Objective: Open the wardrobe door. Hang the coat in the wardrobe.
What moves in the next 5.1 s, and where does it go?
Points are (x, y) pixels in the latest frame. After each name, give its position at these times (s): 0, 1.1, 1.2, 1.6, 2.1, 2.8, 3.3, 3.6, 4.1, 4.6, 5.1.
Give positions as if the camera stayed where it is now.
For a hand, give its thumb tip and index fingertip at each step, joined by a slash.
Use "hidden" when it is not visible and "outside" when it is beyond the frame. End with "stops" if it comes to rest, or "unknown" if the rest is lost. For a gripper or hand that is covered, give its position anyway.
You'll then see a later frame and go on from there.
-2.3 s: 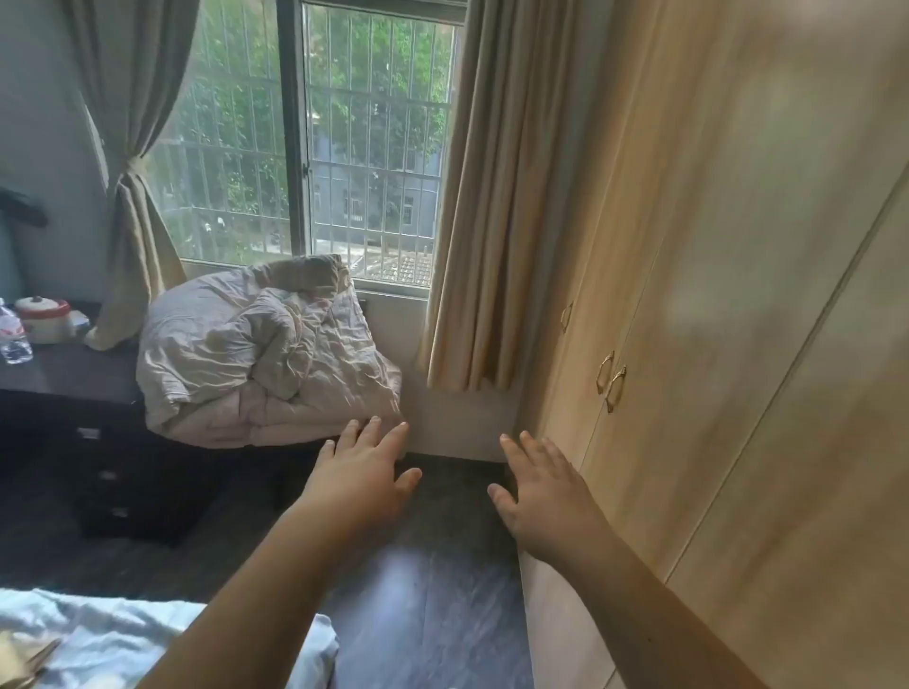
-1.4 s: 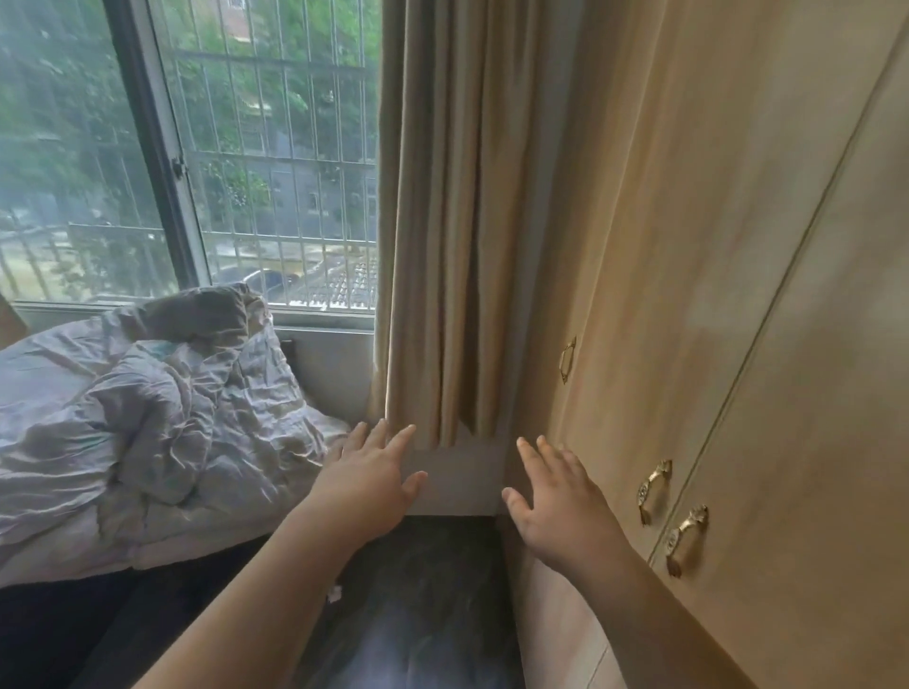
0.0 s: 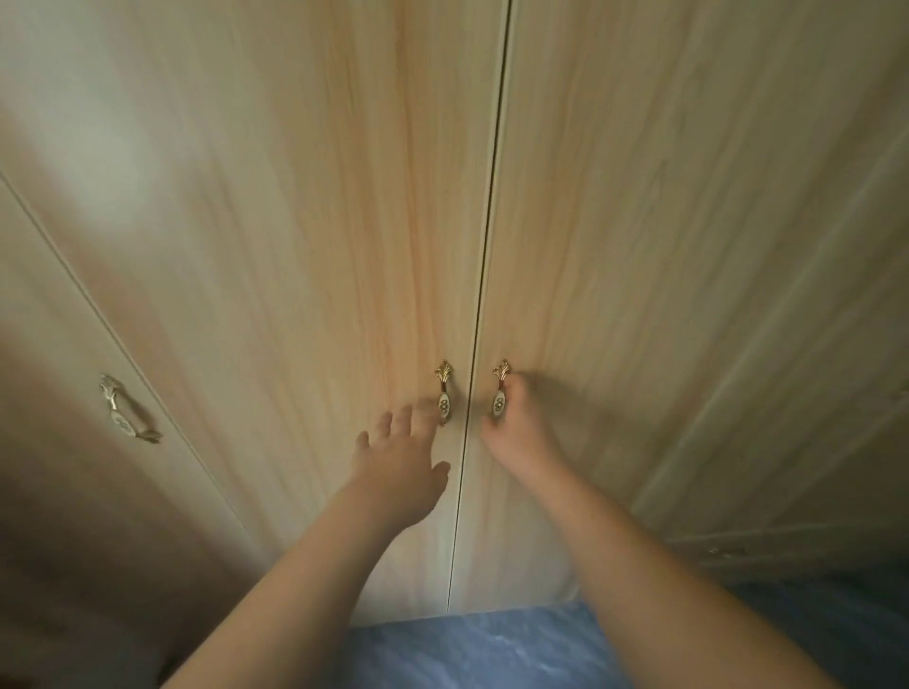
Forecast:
right wooden wardrobe door: (625, 284) outside (813, 484) stops
left wooden wardrobe door: (313, 284) (313, 284) (313, 284) (293, 300) (329, 325) outside outside hidden hidden hidden hidden
left hand: (445, 458)/(430, 400) outside/(711, 632) (650, 666)/(637, 584) (444, 431)/(425, 402) (440, 453)/(437, 419) outside unknown
right hand: (486, 419)/(494, 392) outside outside/(888, 686) (523, 505)/(540, 449) (484, 537)/(495, 473) outside unknown

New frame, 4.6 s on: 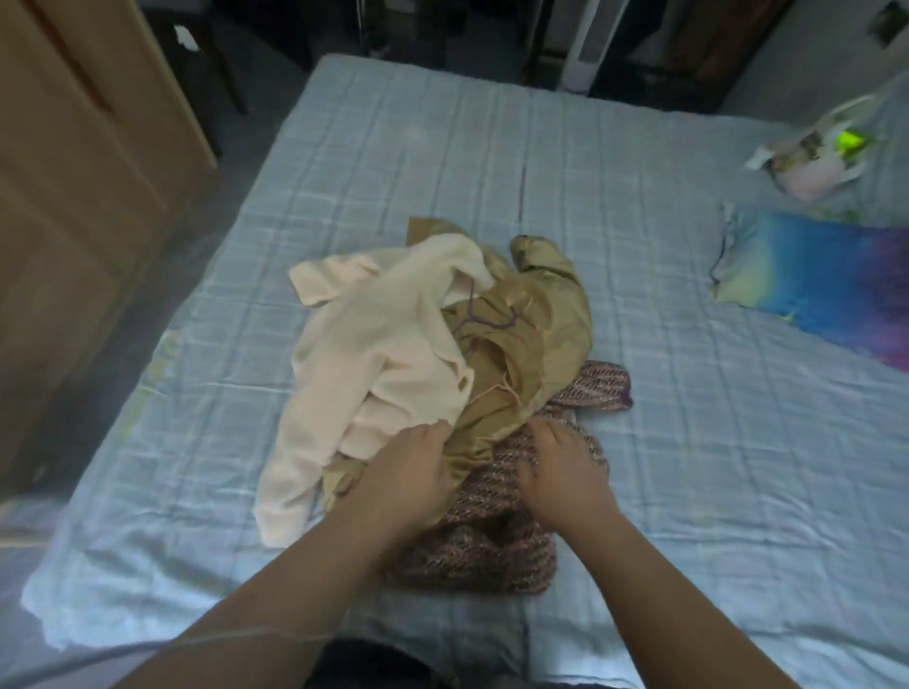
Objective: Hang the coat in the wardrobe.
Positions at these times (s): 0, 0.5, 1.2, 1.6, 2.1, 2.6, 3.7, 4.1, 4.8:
khaki coat on pink hanger: (511, 355) (512, 358) (519, 367) (530, 375) (544, 422) (563, 434) (556, 464) (588, 451) (645, 422)
left hand: (443, 462)/(448, 425) (465, 414)/(467, 400) (472, 423)/(472, 395) (476, 452)/(488, 439) (469, 544)/(473, 481) (499, 541)/(516, 486) (462, 572)/(485, 542) (535, 520)/(533, 535) unknown
right hand: (524, 459)/(532, 419) (528, 370)/(511, 351) (528, 383)/(521, 372) (578, 425)/(569, 410) (649, 516)/(632, 509) (685, 542)/(664, 536) (622, 601)/(621, 608) (664, 553)/(642, 549) outside

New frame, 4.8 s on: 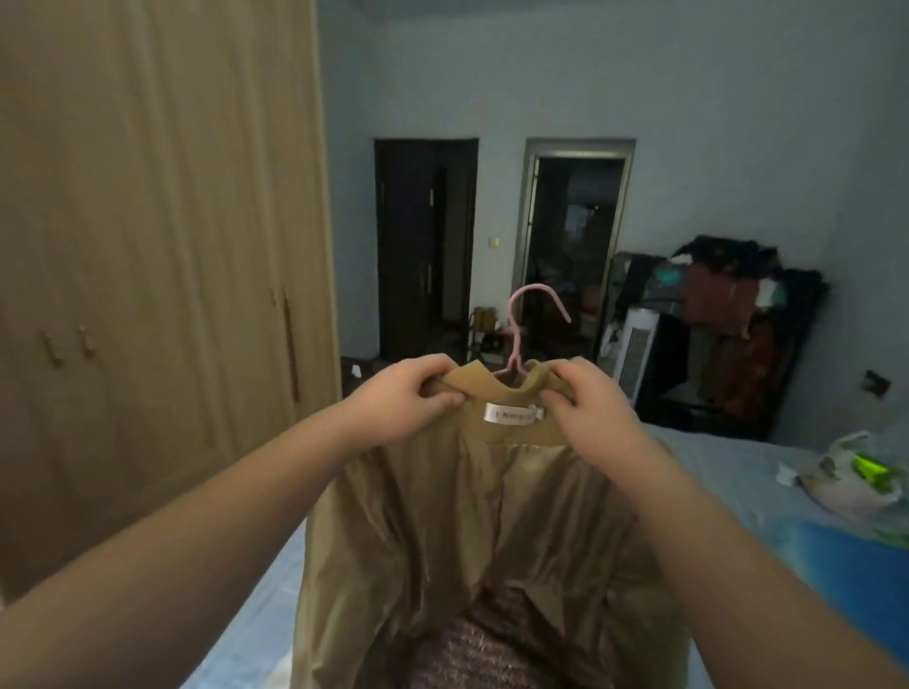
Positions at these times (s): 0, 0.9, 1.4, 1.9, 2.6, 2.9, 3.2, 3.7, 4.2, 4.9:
khaki coat on pink hanger: (490, 533) outside hidden hidden outside outside outside outside hidden hidden
left hand: (466, 398)/(470, 386) (101, 126)/(97, 126) outside outside outside outside outside outside unknown
right hand: (536, 391)/(524, 378) (313, 152)/(313, 156) outside outside outside outside outside outside outside unknown

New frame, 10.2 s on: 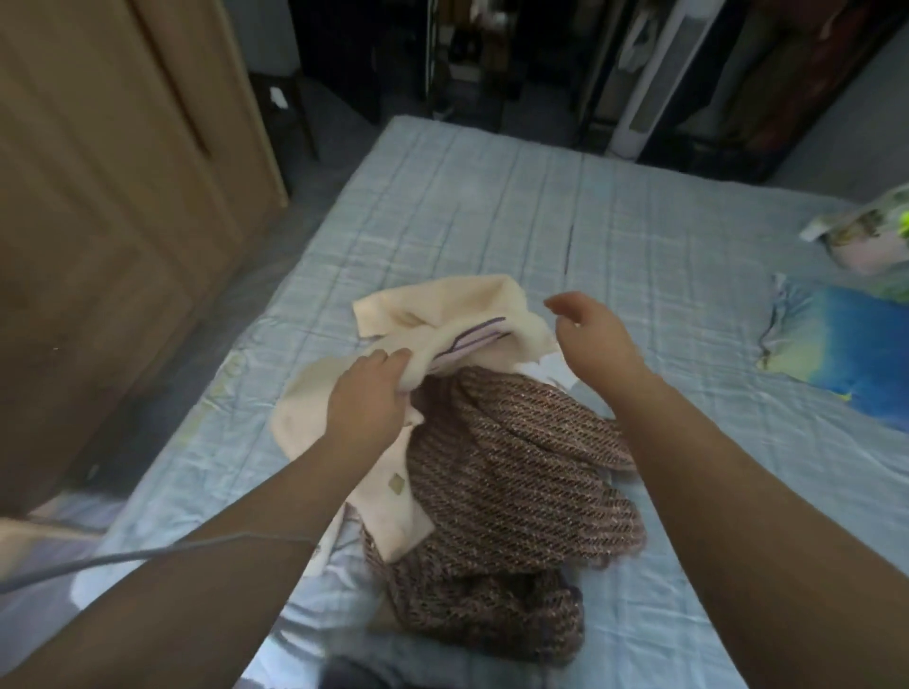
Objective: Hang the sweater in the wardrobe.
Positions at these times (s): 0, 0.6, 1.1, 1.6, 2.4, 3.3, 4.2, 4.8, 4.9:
cream buttoned sweater on purple hanger: (398, 362) (314, 444) (58, 566) outside outside outside hidden hidden hidden
left hand: (399, 395)/(405, 356) (176, 316)/(193, 229) unknown
right hand: (565, 324)/(544, 305) (496, 296)/(482, 194) outside unknown

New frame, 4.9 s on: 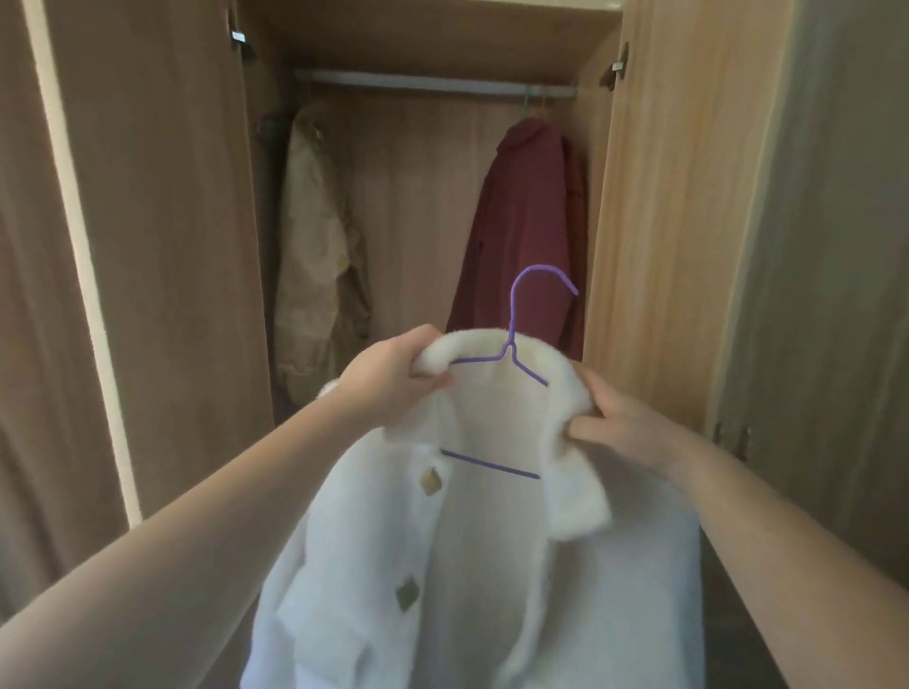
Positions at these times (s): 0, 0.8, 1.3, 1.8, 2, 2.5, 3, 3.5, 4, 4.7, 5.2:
cream buttoned sweater on purple hanger: (476, 547) (420, 420) (372, 322) (332, 223) (330, 192) (316, 178) (319, 210) (319, 210) hidden hidden hidden
left hand: (447, 375)/(437, 357) (389, 338)/(390, 330) (358, 226)/(342, 224) (342, 152)/(326, 147) (342, 124)/(348, 125) (331, 111)/(332, 113) (343, 160)/(344, 134) (399, 279)/(398, 255) (530, 477)/(538, 448) unknown
right hand: (565, 432)/(537, 368) (460, 332)/(458, 322) (410, 242)/(415, 229) (371, 192)/(372, 169) (356, 171)/(355, 149) (338, 159)/(338, 140) (358, 189)/(360, 171) (414, 277)/(421, 255) (553, 493)/(573, 464) unknown

